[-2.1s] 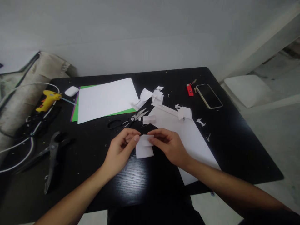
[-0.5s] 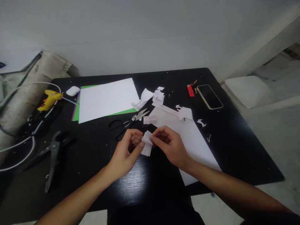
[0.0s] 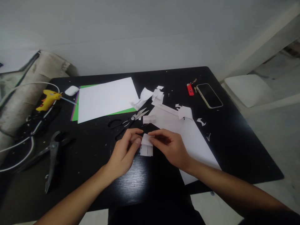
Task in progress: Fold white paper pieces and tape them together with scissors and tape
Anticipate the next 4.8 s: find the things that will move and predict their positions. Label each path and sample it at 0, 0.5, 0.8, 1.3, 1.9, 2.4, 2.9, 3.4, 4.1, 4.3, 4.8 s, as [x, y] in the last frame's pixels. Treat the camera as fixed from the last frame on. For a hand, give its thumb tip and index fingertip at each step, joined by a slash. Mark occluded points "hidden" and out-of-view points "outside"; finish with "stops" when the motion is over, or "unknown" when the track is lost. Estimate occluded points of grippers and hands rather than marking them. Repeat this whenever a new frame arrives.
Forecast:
folded white paper piece: [147, 145] [146, 146] [145, 146] [144, 149] [146, 154] [148, 156] [150, 160] [151, 165] [151, 164] [151, 164] [148, 156]
left hand: [139, 138]/[142, 132] [141, 141]/[142, 135] [141, 141]/[142, 135] [143, 141]/[145, 137] [141, 143]/[147, 141] [146, 150]/[150, 141] [148, 154]/[149, 146] [148, 158]/[144, 156] [148, 157]/[146, 151] [148, 155]/[144, 151] [146, 147]/[143, 141]
right hand: [149, 138]/[148, 134] [147, 142]/[148, 135] [148, 141]/[149, 135] [147, 144]/[150, 140] [147, 147]/[150, 144] [149, 146]/[151, 145] [146, 158]/[150, 153] [146, 162]/[151, 159] [149, 157]/[146, 160] [150, 157]/[146, 159] [146, 151]/[150, 148]

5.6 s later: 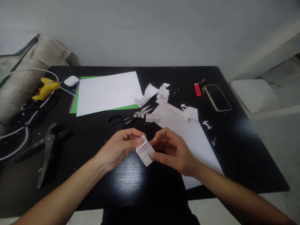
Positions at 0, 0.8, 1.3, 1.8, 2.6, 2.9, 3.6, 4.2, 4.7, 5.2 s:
folded white paper piece: [145, 151] [147, 151] [148, 154] [148, 148] [151, 141] [151, 139] [153, 140] [150, 137] [150, 137] [147, 138]
left hand: [146, 140]/[145, 137] [146, 141]/[144, 137] [148, 145]/[146, 140] [145, 137]/[143, 132] [146, 142]/[148, 135] [143, 141]/[148, 138] [145, 145]/[148, 142] [146, 145]/[145, 141] [144, 140]/[140, 135] [144, 140]/[143, 136]
right hand: [151, 159]/[156, 144] [156, 153]/[149, 148] [157, 150]/[146, 154] [157, 144]/[148, 146] [153, 140]/[154, 134] [153, 139]/[155, 137] [156, 138]/[152, 134] [151, 149]/[150, 139] [154, 141]/[152, 140] [153, 142]/[154, 137]

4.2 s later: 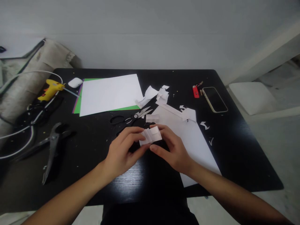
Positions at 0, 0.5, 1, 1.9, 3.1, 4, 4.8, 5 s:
folded white paper piece: [150, 136] [150, 136] [147, 137] [148, 136] [147, 135] [154, 141] [152, 144] [152, 144]
left hand: [146, 144]/[146, 140] [145, 139]/[141, 134] [144, 139]/[144, 135] [144, 137]/[140, 137] [146, 141]/[147, 138] [143, 148]/[148, 144] [141, 144]/[146, 143] [140, 146]/[145, 144]
right hand: [151, 147]/[151, 138] [154, 140]/[152, 139] [152, 141]/[154, 136] [151, 141]/[153, 139] [149, 145]/[148, 138] [153, 145]/[152, 143] [152, 149]/[151, 143] [153, 149]/[151, 144]

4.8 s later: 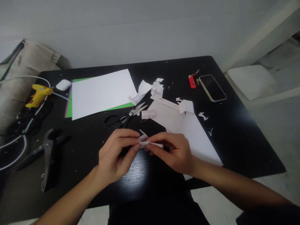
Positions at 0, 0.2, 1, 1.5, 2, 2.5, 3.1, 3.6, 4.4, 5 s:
folded white paper piece: [147, 142] [147, 142] [146, 144] [145, 140] [143, 137] [144, 137] [145, 136] [145, 140] [144, 143] [145, 146]
left hand: [136, 143]/[140, 142] [136, 145]/[140, 143] [140, 143]/[144, 143] [138, 139]/[138, 138] [138, 137]/[137, 135] [138, 136]/[137, 135] [138, 137]/[139, 135] [140, 140]/[139, 139] [137, 140]/[139, 140] [135, 144]/[143, 144]
right hand: [148, 148]/[146, 141] [149, 147]/[146, 142] [146, 146]/[143, 142] [146, 142]/[149, 137] [147, 139]/[150, 133] [147, 139]/[150, 134] [147, 140]/[150, 134] [147, 142]/[151, 136] [148, 142]/[149, 137] [153, 144]/[149, 145]

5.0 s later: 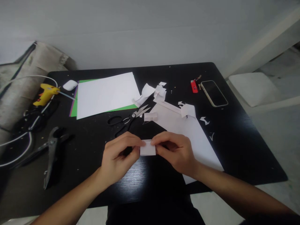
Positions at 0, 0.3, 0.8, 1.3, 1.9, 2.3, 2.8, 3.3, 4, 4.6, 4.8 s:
folded white paper piece: [148, 148] [148, 144] [149, 141] [145, 138] [150, 134] [150, 136] [150, 137] [149, 133] [149, 136] [149, 140] [150, 140]
left hand: [138, 145]/[146, 146] [140, 144]/[144, 138] [143, 141]/[139, 135] [144, 136]/[139, 133] [145, 142]/[145, 137] [144, 143]/[145, 141] [143, 145]/[147, 141] [138, 138]/[143, 137] [134, 130]/[136, 128] [142, 139]/[142, 137] [142, 140]/[142, 137]
right hand: [155, 146]/[152, 146] [154, 144]/[152, 143] [153, 140]/[153, 137] [151, 140]/[150, 132] [151, 136]/[154, 132] [150, 140]/[151, 133] [150, 142]/[151, 134] [151, 137]/[152, 130] [151, 139]/[152, 131] [152, 140]/[154, 135] [152, 140]/[154, 135]

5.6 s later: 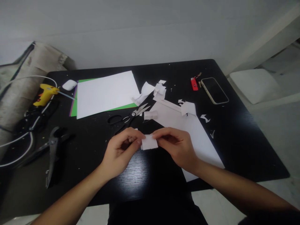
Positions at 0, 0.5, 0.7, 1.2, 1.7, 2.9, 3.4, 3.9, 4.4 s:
left hand: [140, 139]/[144, 140] [139, 141]/[146, 139] [142, 142]/[146, 133] [144, 141]/[146, 138] [148, 144]/[147, 132] [147, 144]/[152, 131] [146, 144]/[152, 133] [149, 147]/[151, 133] [146, 144]/[151, 133]
right hand: [155, 138]/[153, 138] [147, 148]/[149, 137] [148, 145]/[150, 137] [149, 141]/[150, 136] [150, 139]/[150, 133] [150, 137]/[149, 134] [149, 139]/[149, 135] [149, 138]/[149, 135] [150, 137]/[150, 137]

